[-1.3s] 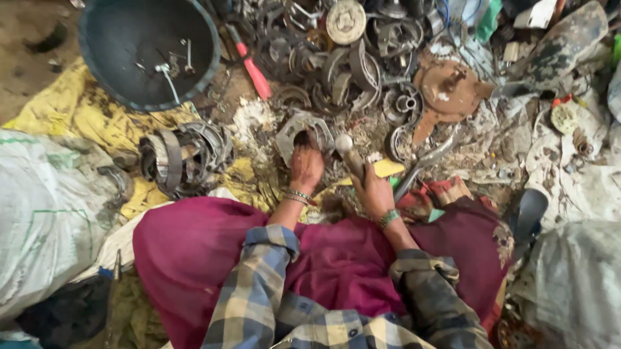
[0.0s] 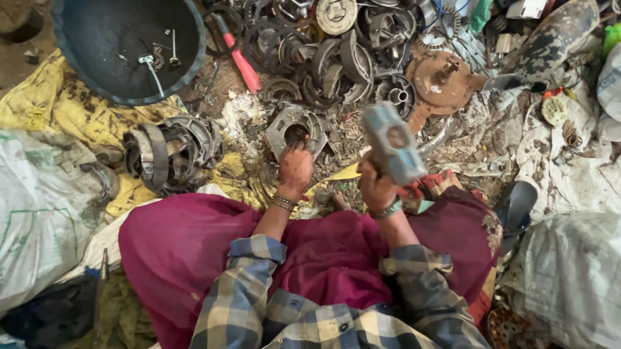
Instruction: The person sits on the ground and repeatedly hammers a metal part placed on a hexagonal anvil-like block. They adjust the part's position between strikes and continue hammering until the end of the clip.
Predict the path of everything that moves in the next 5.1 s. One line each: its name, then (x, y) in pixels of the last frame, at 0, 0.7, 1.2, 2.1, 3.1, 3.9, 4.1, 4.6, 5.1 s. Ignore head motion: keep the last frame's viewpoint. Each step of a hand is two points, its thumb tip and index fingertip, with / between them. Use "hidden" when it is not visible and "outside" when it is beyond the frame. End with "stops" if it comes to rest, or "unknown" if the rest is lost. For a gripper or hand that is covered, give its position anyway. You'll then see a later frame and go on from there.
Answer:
short-handled sledge hammer: (391, 146) (337, 141) (349, 139) (375, 137) (352, 139) (351, 133) (388, 134) (366, 132) (343, 140)
left hand: (308, 156)/(306, 140) (306, 156)/(305, 156) (312, 153)/(307, 155) (307, 154)/(306, 154) (303, 157)/(308, 144) (304, 148)/(305, 144) (306, 152)/(305, 152) (305, 152)/(305, 151) (304, 147)/(306, 142)
right hand: (369, 164)/(368, 164) (345, 159)/(353, 158) (345, 159)/(356, 152) (359, 162)/(357, 162) (349, 159)/(361, 153) (348, 154)/(356, 156) (373, 158)/(368, 155) (363, 156)/(363, 152) (345, 161)/(354, 158)

